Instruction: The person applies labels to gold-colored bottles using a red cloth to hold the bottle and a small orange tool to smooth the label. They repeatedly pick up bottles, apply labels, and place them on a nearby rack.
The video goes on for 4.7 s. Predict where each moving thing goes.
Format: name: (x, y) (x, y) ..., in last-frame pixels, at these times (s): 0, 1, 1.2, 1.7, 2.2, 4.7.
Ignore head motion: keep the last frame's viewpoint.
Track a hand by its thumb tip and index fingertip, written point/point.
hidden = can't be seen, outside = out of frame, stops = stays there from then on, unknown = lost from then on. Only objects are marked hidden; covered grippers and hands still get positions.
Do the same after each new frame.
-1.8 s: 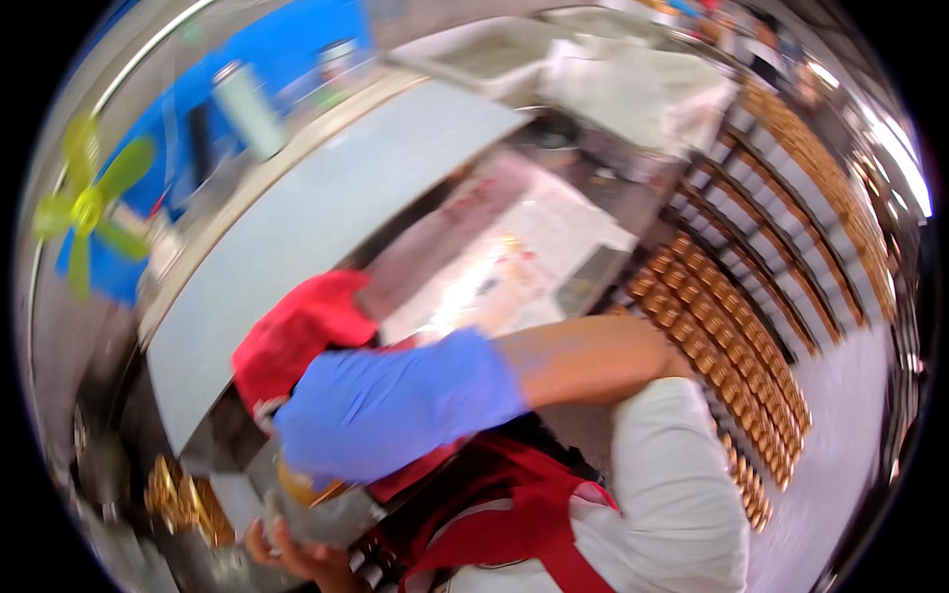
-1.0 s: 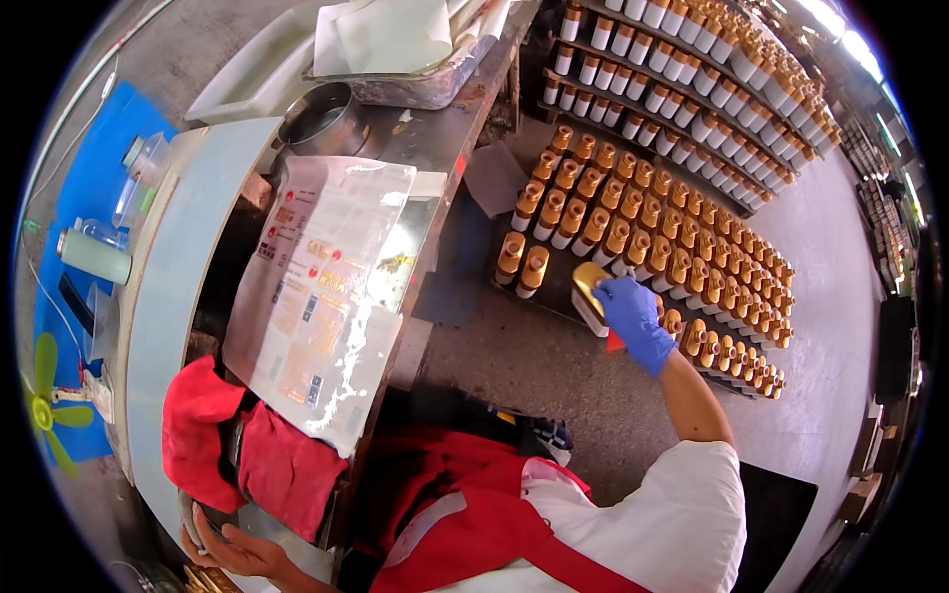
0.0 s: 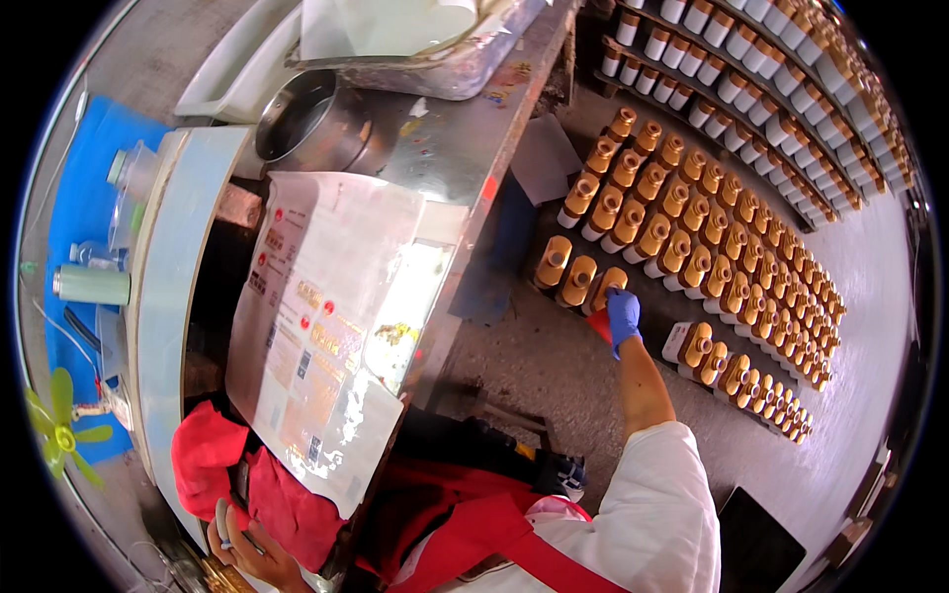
gold and white bottle: hidden (271, 571) (256, 561) (237, 518) stops
small orange scraper: (599, 323) (474, 432) (416, 429) (303, 329) (276, 324) hidden
left hand: (248, 526)/(229, 510) (276, 583)/(267, 584) (265, 576)/(248, 556) (251, 523)/(240, 500) (253, 525)/(241, 501) (266, 534)/(225, 518)
right hand: (608, 285)/(607, 292) (406, 367)/(398, 352) (346, 388)/(337, 361) (292, 359)/(250, 321) (264, 356)/(258, 330) (270, 517)/(250, 457)

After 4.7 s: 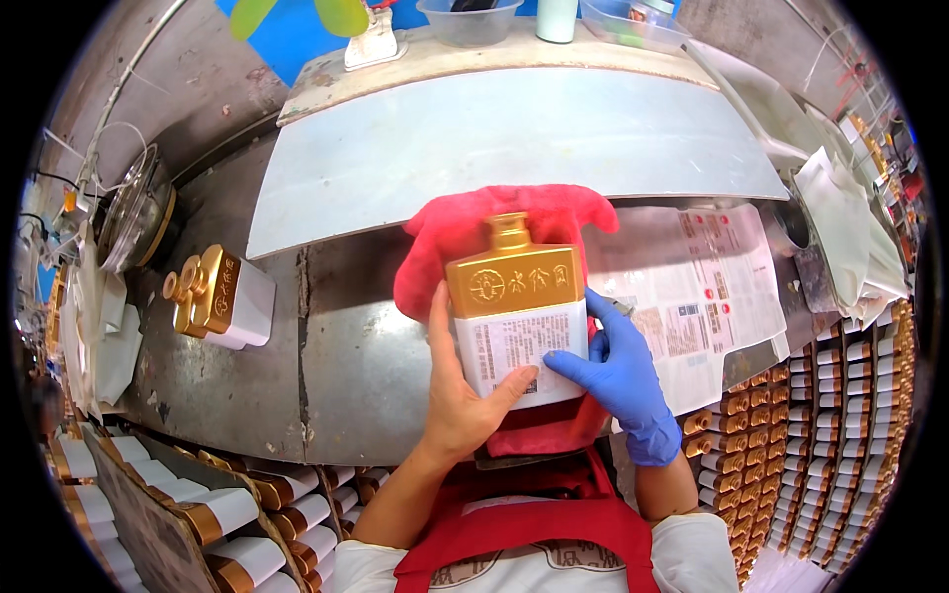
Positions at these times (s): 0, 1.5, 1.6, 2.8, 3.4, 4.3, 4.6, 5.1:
left hand: (529, 371)/(448, 284) (546, 309)/(521, 233) (555, 304)/(537, 229) (518, 308)/(492, 234) (520, 337)/(477, 254) (513, 339)/(448, 259) (516, 323)/(450, 254) (504, 348)/(446, 265)
right hand: (549, 360)/(582, 292) (566, 346)/(577, 303) (572, 343)/(576, 304) (542, 338)/(572, 282) (549, 335)/(568, 284) (532, 336)/(563, 281) (536, 325)/(565, 285) (538, 341)/(567, 277)

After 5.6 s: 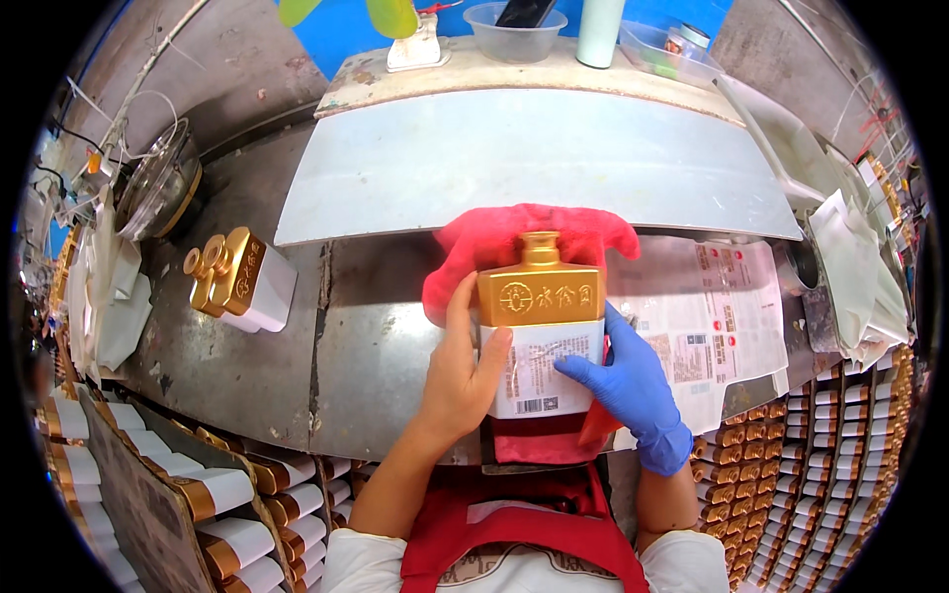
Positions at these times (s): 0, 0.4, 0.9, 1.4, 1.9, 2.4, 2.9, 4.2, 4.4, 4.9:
small orange scraper: (598, 424) (599, 420) (609, 439) (609, 438) (611, 439) (622, 440) hidden (802, 296) (790, 293) (803, 357)
left hand: (518, 342)/(472, 278) (518, 352)/(474, 279) (502, 412)/(475, 317) (508, 407)/(476, 312) (503, 408)/(475, 315) (509, 404)/(473, 317) (529, 419)/(518, 391) (396, 330)/(394, 322) (415, 336)/(408, 324) (446, 339)/(443, 318)
right hand: (558, 358)/(585, 296) (559, 350)/(582, 298) (571, 378)/(586, 332) (573, 378)/(582, 333) (578, 382)/(585, 337) (600, 375)/(591, 340) (569, 434)/(612, 338) (808, 251)/(811, 252) (780, 259)/(783, 258) (774, 313)/(776, 312)

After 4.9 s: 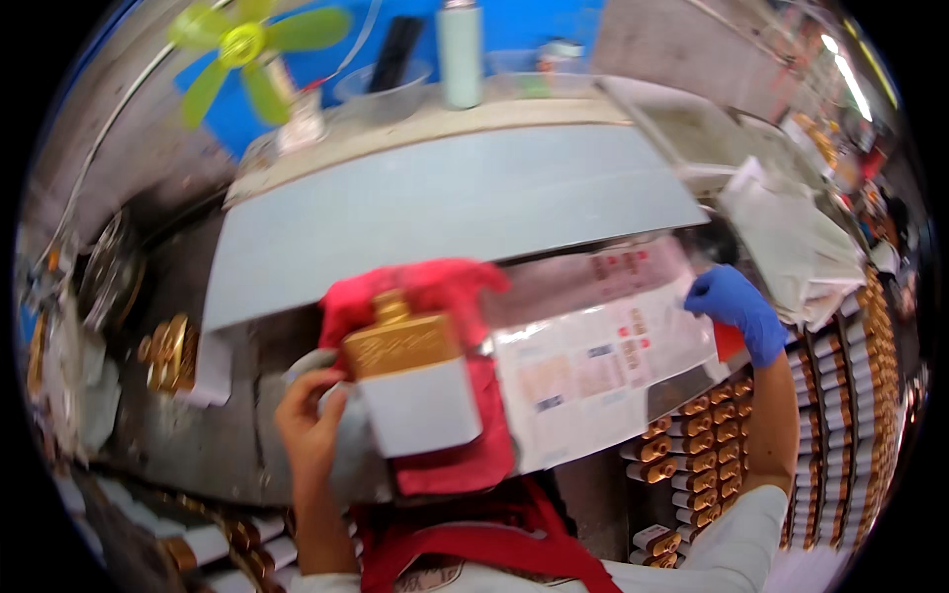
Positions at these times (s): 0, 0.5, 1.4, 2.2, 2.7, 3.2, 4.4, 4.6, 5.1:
small orange scraper: (728, 341) hidden hidden (483, 451) (491, 457) (492, 457) (502, 451) stops
printed transparent label: hidden (420, 375) (425, 405) (420, 411) (431, 410) stops
left hand: (339, 394)/(333, 378) (340, 391)/(344, 357) (414, 413)/(353, 346) (379, 394)/(350, 342) (418, 429)/(359, 355) (420, 425)/(360, 353) (386, 401)/(349, 344) (388, 389)/(349, 339) (388, 389)/(353, 338)
right hand: (685, 306)/(688, 304) (465, 411)/(431, 392) (442, 417)/(474, 349) (433, 392)/(455, 346) (448, 416)/(465, 358) (447, 414)/(463, 358) (455, 396)/(474, 350) (453, 388)/(472, 346) (457, 385)/(468, 344)

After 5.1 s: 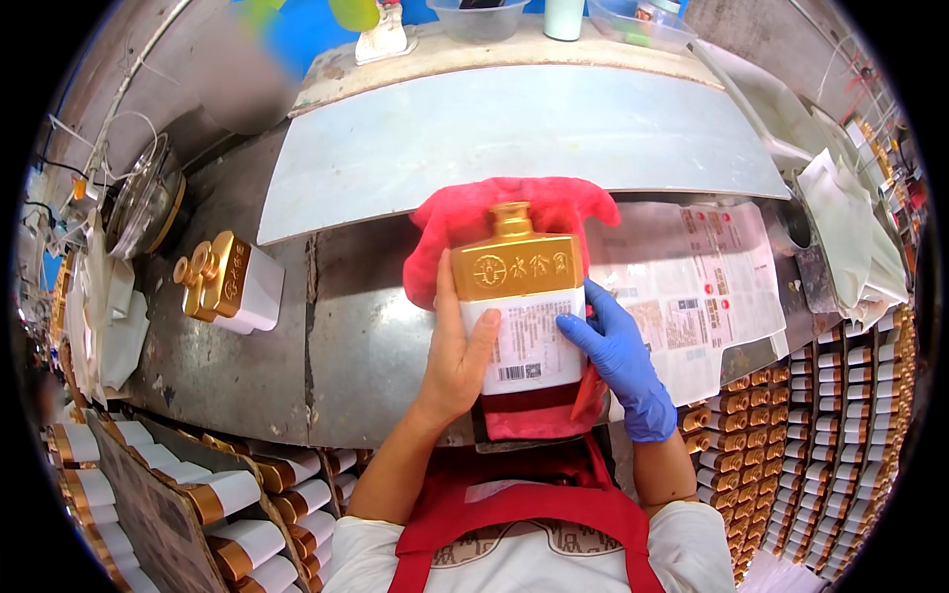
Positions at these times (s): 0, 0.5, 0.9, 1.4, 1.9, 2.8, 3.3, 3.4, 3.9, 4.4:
small orange scraper: (589, 394) (607, 382) (585, 396) (646, 347) (601, 348) (564, 388) (563, 299) (563, 275) (550, 298) (518, 332)
left hand: (493, 316)/(450, 256) (457, 337)/(453, 279) (496, 347)/(457, 275) (494, 343)/(459, 275) (493, 337)/(458, 271) (534, 314)/(461, 226) (503, 325)/(449, 250) (502, 326)/(449, 252) (502, 338)/(449, 253) (506, 363)/(455, 275)
right hand: (560, 319)/(569, 277) (596, 308)/(588, 281) (554, 330)/(578, 278) (673, 310)/(656, 297) (598, 341)/(615, 305) (573, 395)/(562, 378) (573, 314)/(572, 280) (573, 294)/(574, 259) (554, 316)/(550, 283) (532, 324)/(525, 291)

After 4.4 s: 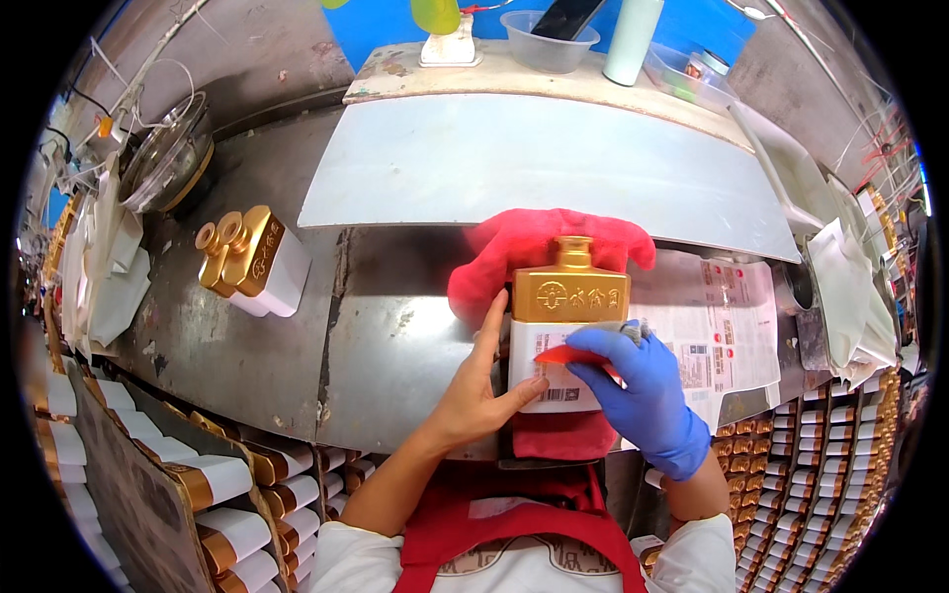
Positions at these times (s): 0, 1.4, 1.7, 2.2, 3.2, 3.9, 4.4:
small orange scraper: (568, 356) (566, 438) (621, 364) (604, 380) (587, 431) (545, 322) (687, 378)
left hand: (541, 383)/(501, 293) (517, 421)/(485, 336) (530, 430)/(522, 371) (537, 436)/(551, 409) (539, 406)/(519, 343) (546, 396)/(531, 353) (546, 407)/(571, 379)
right hand: (579, 349)/(582, 318) (589, 444)/(577, 445) (633, 394)/(634, 388) (608, 388)/(618, 361) (599, 435)/(600, 419) (568, 344)/(552, 328) (684, 319)/(674, 311)

